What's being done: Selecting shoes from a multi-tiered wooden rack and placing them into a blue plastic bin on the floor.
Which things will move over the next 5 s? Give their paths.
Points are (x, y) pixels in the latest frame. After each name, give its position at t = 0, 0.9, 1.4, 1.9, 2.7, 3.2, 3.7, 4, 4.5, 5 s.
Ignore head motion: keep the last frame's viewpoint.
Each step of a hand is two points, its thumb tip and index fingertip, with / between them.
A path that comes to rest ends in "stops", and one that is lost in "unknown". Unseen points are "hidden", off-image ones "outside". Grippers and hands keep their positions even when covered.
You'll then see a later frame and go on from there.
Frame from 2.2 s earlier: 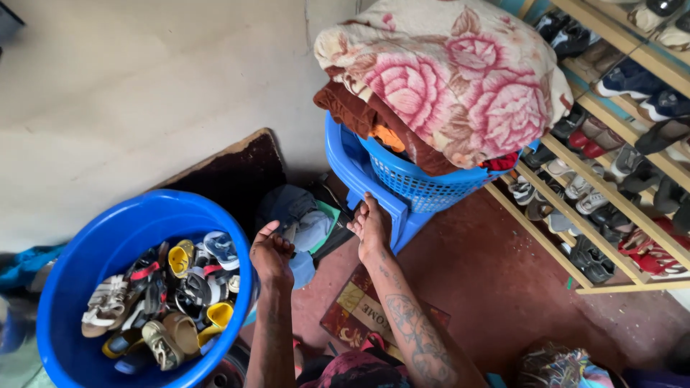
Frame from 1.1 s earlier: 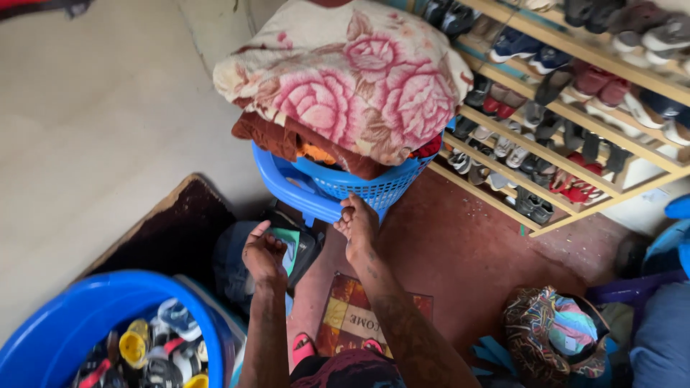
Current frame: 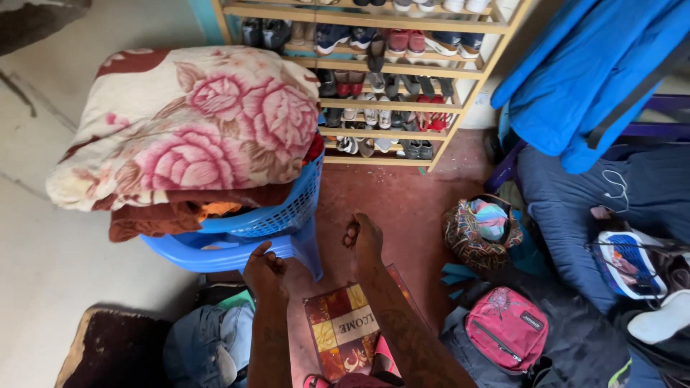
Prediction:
left hand: (268, 255)/(268, 243) (347, 199)/(349, 194) (359, 189)/(362, 184) (357, 155)/(361, 148) (361, 135)/(364, 126) (379, 89)/(384, 82) (426, 4)/outside outside outside outside
right hand: (357, 212)/(352, 221) (436, 171)/(429, 177) (442, 170)/(434, 175) (430, 146)/(424, 152) (420, 136)/(413, 141) (438, 89)/(429, 95) (469, 12)/(459, 19) outside outside outside

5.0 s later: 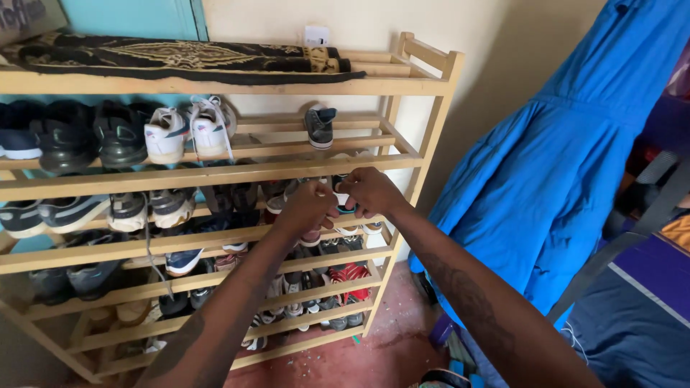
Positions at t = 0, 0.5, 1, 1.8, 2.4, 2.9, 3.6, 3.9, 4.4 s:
left hand: (334, 199)/(331, 197) (307, 172)/(306, 173) (306, 158)/(307, 156) (313, 141)/(307, 147) (318, 133)/(313, 142) (324, 136)/(314, 136) (326, 134)/(320, 135) (322, 137)/(317, 130) (325, 133)/(322, 127)
right hand: (339, 187)/(344, 194) (323, 166)/(331, 175) (324, 148)/(333, 156) (325, 135)/(333, 134) (329, 133)/(331, 130) (331, 131)/(333, 137) (326, 126)/(328, 140) (331, 131)/(328, 141) (338, 127)/(333, 138)

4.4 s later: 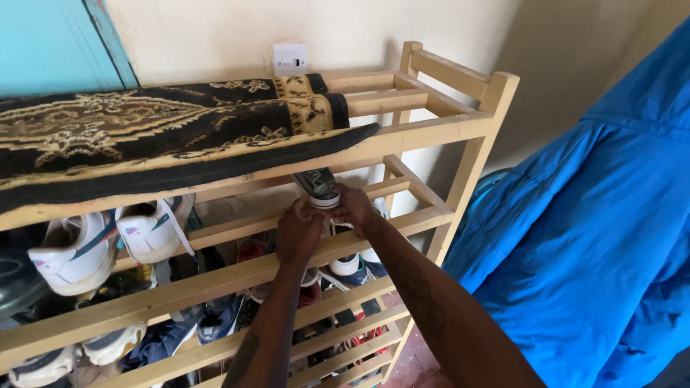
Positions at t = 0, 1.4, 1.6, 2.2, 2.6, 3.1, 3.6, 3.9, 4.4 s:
grey canvas sneaker with white toe cap: (317, 184) (329, 212) (334, 231) (329, 306) (337, 355) outside outside outside outside
left hand: (319, 212)/(311, 196) (323, 237)/(321, 230) (328, 260)/(324, 247) (323, 343)/(322, 319) outside/(327, 373) outside outside outside outside
right hand: (333, 185)/(326, 198) (347, 230)/(334, 240) (354, 254)/(338, 265) (350, 349)/(338, 349) outside outside outside outside outside

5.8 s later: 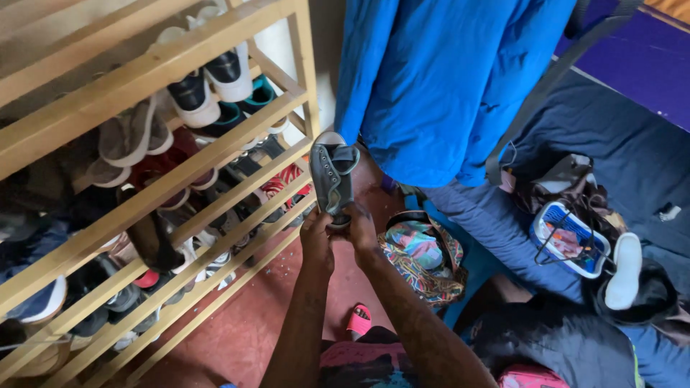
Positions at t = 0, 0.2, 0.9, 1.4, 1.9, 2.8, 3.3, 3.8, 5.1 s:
grey canvas sneaker with white toe cap: (333, 178) (339, 172) (370, 160) (397, 178) (436, 212) (522, 295) (569, 342) (587, 350) outside
left hand: (330, 217)/(332, 203) (335, 212)/(337, 202) (353, 189)/(360, 180) (371, 202)/(382, 197) (398, 232)/(408, 230) (473, 309)/(485, 307) (507, 346)/(528, 348) (520, 339)/(535, 346) outside
right hand: (348, 209)/(336, 212) (353, 205)/(342, 207) (374, 191)/(364, 191) (389, 211)/(378, 209) (416, 244)/(407, 238) (495, 328)/(485, 320) (527, 369)/(519, 358) (536, 365)/(531, 356) outside

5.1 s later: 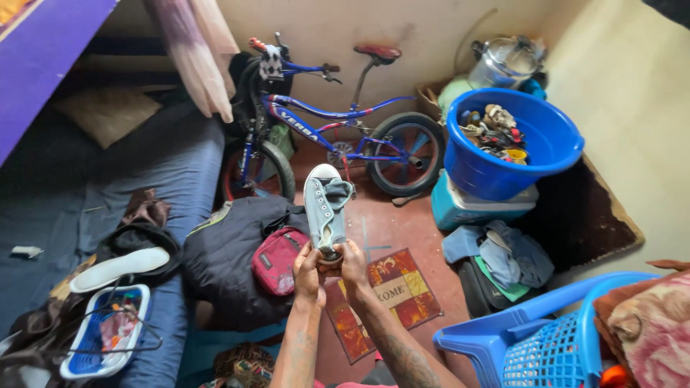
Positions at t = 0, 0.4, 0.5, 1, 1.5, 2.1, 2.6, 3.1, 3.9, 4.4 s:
grey canvas sneaker with white toe cap: (326, 210) (365, 202) (370, 197) (401, 165) (430, 142) (447, 110) (446, 99) (458, 98) (489, 83) (498, 83)
left hand: (321, 249)/(325, 237) (362, 237)/(363, 228) (367, 233)/(369, 225) (398, 198)/(401, 188) (423, 170)/(425, 163) (433, 130)/(437, 128) (430, 118)/(436, 116) (443, 112)/(448, 112) (476, 98)/(480, 96) (485, 96)/(488, 96)
right hand: (339, 245)/(333, 245) (376, 236)/(370, 237) (381, 231)/(375, 233) (411, 197)/(404, 199) (436, 171)/(428, 174) (450, 129)/(439, 133) (445, 119)/(436, 122) (457, 114)/(448, 117) (489, 98)/(481, 102) (498, 96)/(491, 100)

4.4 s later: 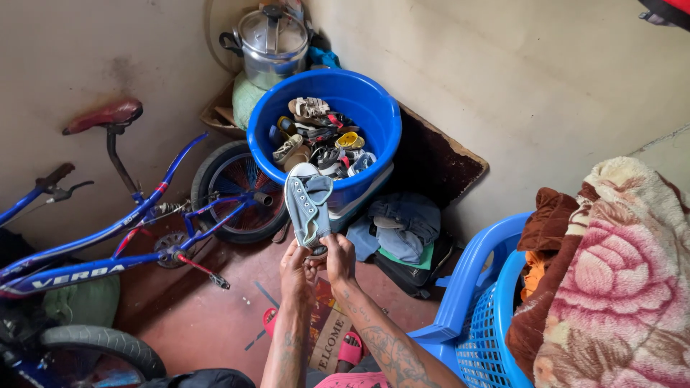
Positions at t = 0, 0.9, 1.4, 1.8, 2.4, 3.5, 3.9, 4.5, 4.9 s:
grey canvas sneaker with white toe cap: (308, 206) (259, 129) (271, 131) (290, 94) (312, 57) (321, 48) (320, 62) (326, 104) (326, 115)
left hand: (307, 245)/(309, 233) (249, 169)/(257, 161) (260, 167)/(267, 160) (280, 129)/(286, 122) (304, 93)/(310, 86) (312, 61)/(316, 70) (311, 68)/(315, 78) (316, 107)/(318, 113) (316, 113)/(316, 118)
right hand: (325, 235)/(318, 242) (273, 167)/(265, 171) (282, 166)/(273, 171) (301, 127)/(292, 134) (321, 86)/(314, 94) (327, 59)/(316, 69) (324, 73)/(315, 81) (330, 120)/(321, 125) (328, 131)/(317, 134)

